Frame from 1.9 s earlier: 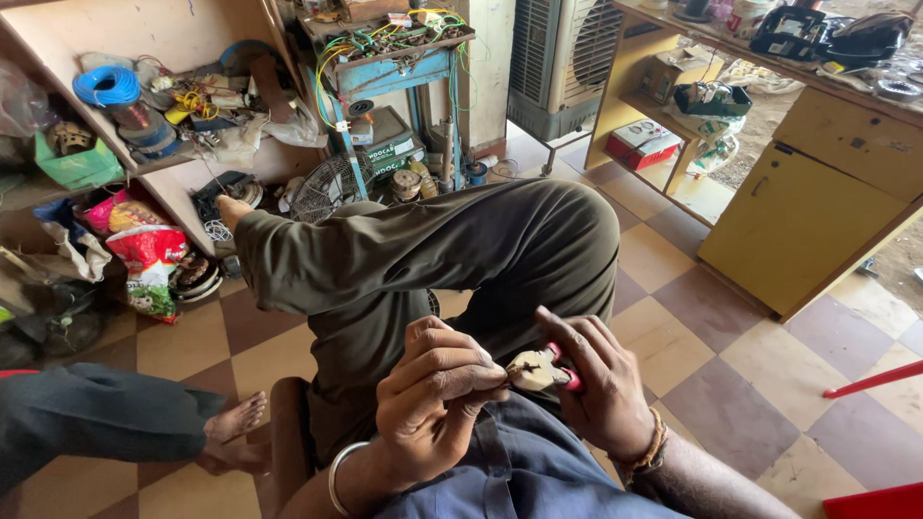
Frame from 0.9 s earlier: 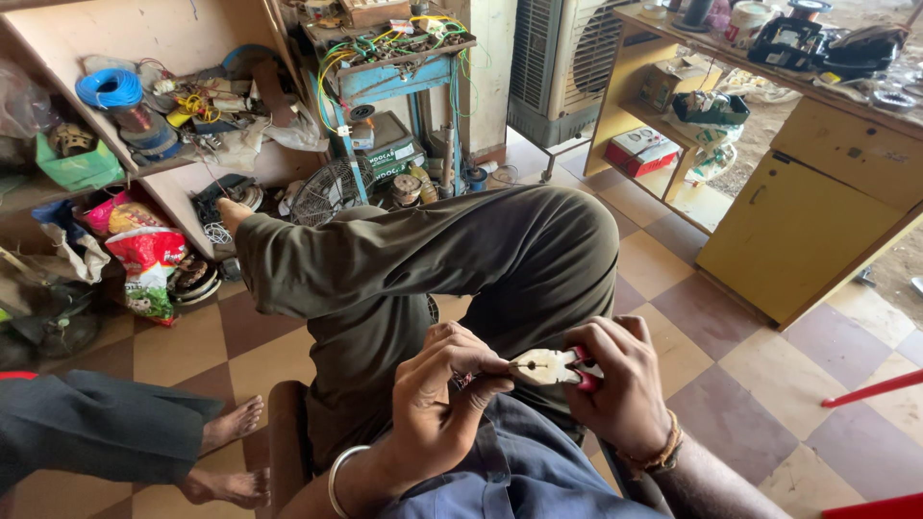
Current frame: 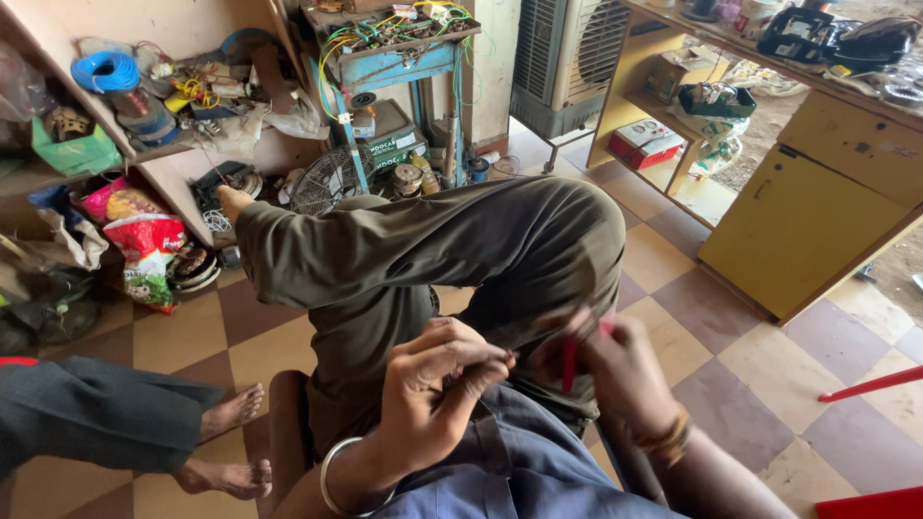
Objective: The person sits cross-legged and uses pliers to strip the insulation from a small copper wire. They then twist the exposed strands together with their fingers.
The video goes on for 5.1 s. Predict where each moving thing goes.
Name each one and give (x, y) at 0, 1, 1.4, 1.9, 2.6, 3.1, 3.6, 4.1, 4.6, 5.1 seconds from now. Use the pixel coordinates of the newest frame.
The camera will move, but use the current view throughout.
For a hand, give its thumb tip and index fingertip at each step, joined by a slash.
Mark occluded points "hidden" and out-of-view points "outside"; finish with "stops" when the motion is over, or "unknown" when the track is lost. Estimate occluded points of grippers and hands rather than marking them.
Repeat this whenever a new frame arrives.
red-handled pliers: (577, 332) (597, 330) (616, 314) (580, 347) (578, 357) (587, 359) stops
small stranded copper wire: (509, 356) (551, 334) (545, 334) (541, 335) (545, 348) (560, 349) (571, 346) (569, 346) (569, 345) (565, 339)
left hand: (503, 367)/(504, 360) (548, 348)/(549, 338) (542, 352)/(544, 336) (536, 354)/(530, 344) (546, 358)/(539, 351) (560, 358)/(546, 351) (568, 359)/(562, 353) (566, 357)/(556, 351) (565, 357)/(557, 353) (559, 350)/(554, 343)
right hand: (573, 312)/(546, 320) (582, 364)/(562, 349) (593, 343)/(580, 332) (571, 383)/(555, 354) (567, 371)/(561, 345) (567, 376)/(560, 361) (575, 379)/(566, 373) (574, 380)/(566, 371) (569, 377)/(563, 374) (578, 375)/(571, 358)

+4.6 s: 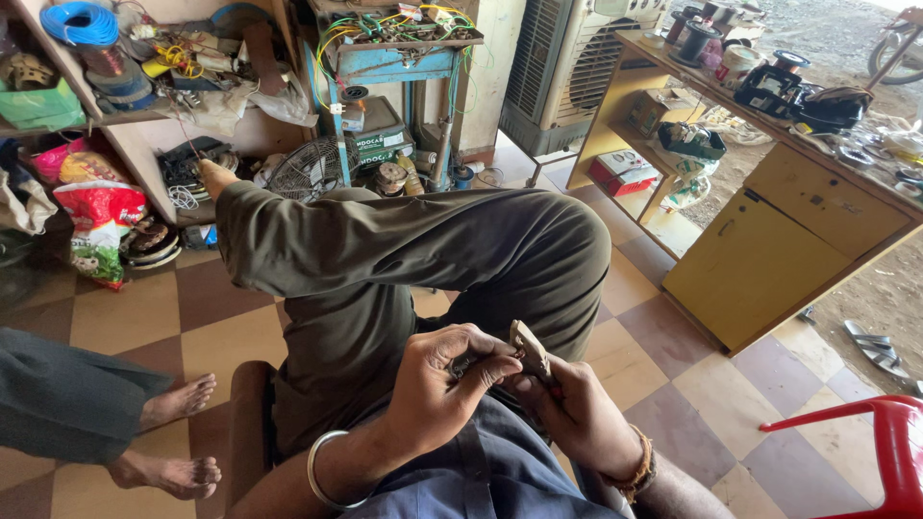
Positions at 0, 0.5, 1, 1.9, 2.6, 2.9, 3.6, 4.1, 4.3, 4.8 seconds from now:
red-handled pliers: (541, 371) (540, 372) (537, 369) (543, 366) (544, 369) (540, 372) (542, 366) (534, 352) (531, 364) (525, 389)
small stranded copper wire: (518, 352) (515, 346) (516, 351) (523, 349) (525, 350) (524, 349) (524, 347) (518, 353) (507, 350) (507, 367)
left hand: (513, 363)/(506, 358) (508, 355)/(504, 348) (513, 360)/(506, 355) (521, 360)/(514, 355) (521, 362)/(514, 359) (516, 355)/(512, 353) (518, 354)/(514, 352) (505, 361)/(503, 359) (491, 366)/(492, 354) (490, 384)/(490, 366)
right hand: (518, 384)/(513, 381) (526, 383)/(521, 365) (520, 384)/(515, 367) (526, 376)/(522, 358) (522, 379)/(514, 369) (524, 379)/(511, 385) (527, 378)/(519, 372) (523, 362)/(516, 369) (489, 381)/(494, 374) (494, 358)/(494, 339)

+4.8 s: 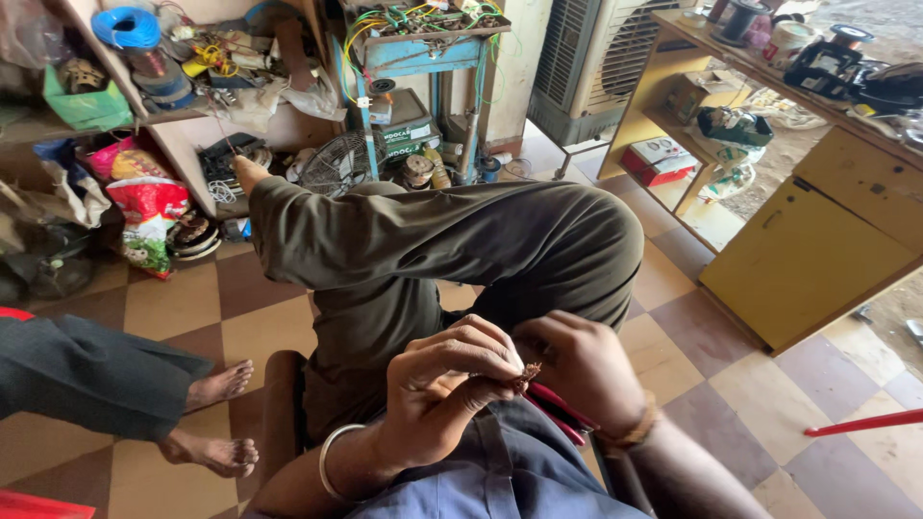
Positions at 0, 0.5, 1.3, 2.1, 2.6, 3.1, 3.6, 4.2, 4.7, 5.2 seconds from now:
small stranded copper wire: (528, 372) (478, 366) (548, 352) (567, 342) (575, 360) (560, 370) (546, 361) stops
left hand: (510, 389)/(510, 370) (462, 378)/(466, 372) (533, 363)/(528, 356) (562, 361)/(561, 343) (568, 374)/(564, 361) (563, 398)/(555, 346) (548, 395)/(528, 338) (553, 388)/(532, 354) (539, 389)/(529, 344) (540, 390)/(527, 347)
right hand: (517, 358)/(516, 339) (489, 386)/(495, 349) (552, 363)/(566, 345) (570, 364)/(590, 336) (564, 382)/(571, 357) (553, 383)/(553, 362) (549, 376)/(543, 360) (550, 368)/(545, 360) stops

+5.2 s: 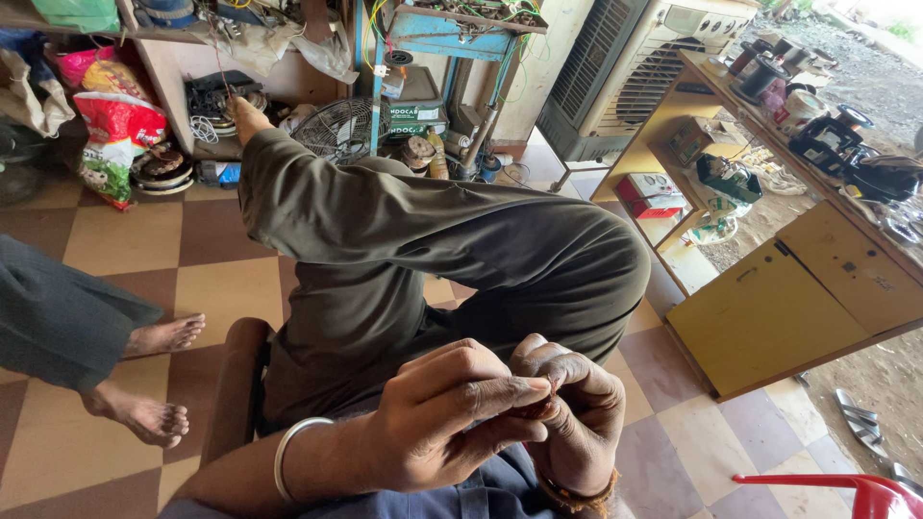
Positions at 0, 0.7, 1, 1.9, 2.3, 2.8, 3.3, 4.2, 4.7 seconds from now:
small stranded copper wire: (547, 402) (549, 396) (535, 381) (519, 384) (533, 378) (538, 376) (543, 379) (562, 396) (553, 391)
left hand: (542, 437)/(539, 388) (547, 445)/(534, 390) (520, 398)/(519, 369) (504, 394)/(495, 380) (516, 398)/(507, 387) (524, 385)/(525, 352) (529, 393)/(529, 362) (551, 417)/(545, 385) (532, 402)/(534, 375)
right hand: (545, 406)/(539, 392) (544, 404)/(540, 399) (532, 399)/(527, 382) (508, 402)/(513, 386) (533, 397)/(527, 381) (541, 383)/(533, 374) (547, 389)/(537, 375) (563, 404)/(556, 392) (549, 419)/(549, 396)

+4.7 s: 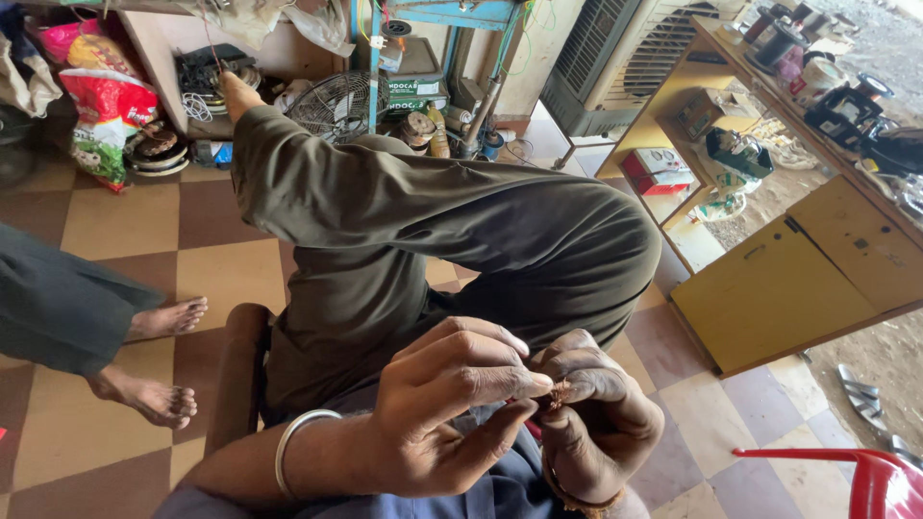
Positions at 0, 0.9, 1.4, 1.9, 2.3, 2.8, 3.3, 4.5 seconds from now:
small stranded copper wire: (558, 392) (562, 397) (578, 387) (590, 390) (592, 385) (587, 390) (597, 383) (606, 378)
left hand: (536, 406)/(538, 380) (564, 413)/(560, 386) (568, 410)/(576, 395) (574, 405)/(580, 392) (577, 404)/(598, 391) (573, 408)/(591, 398) (582, 403)/(595, 391) (590, 395)/(607, 387)
right hand: (554, 420)/(553, 394) (562, 406)/(557, 391) (565, 405)/(618, 390) (571, 395)/(615, 387) (575, 394)/(627, 389) (573, 401)/(610, 380) (599, 393)/(610, 380) (597, 388)/(635, 361)

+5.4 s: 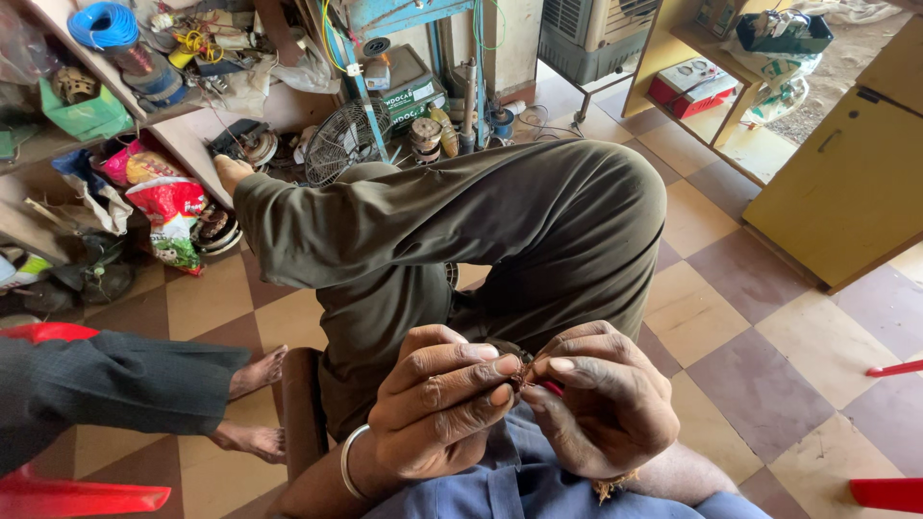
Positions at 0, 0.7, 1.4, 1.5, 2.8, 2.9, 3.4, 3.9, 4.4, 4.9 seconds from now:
small stranded copper wire: (521, 381) (525, 374) (539, 378) (543, 379) (544, 380) (542, 379) (543, 375) (538, 363) (531, 367) (536, 371)
left hand: (513, 399)/(515, 389) (515, 396)/(517, 385) (533, 397)/(535, 391) (533, 399)/(532, 390) (534, 404)/(539, 390) (535, 406)/(537, 394) (536, 393)/(538, 379) (532, 389)/(538, 372) (525, 384)/(525, 371) (531, 397)/(532, 377)
right hand: (521, 388)/(561, 354) (520, 392)/(549, 359) (556, 380)/(560, 372) (554, 382)/(561, 372) (569, 398)/(584, 357) (551, 393)/(564, 357) (548, 385)/(570, 362) (543, 378)/(567, 359) (537, 379)/(563, 353) (541, 387)/(560, 359)

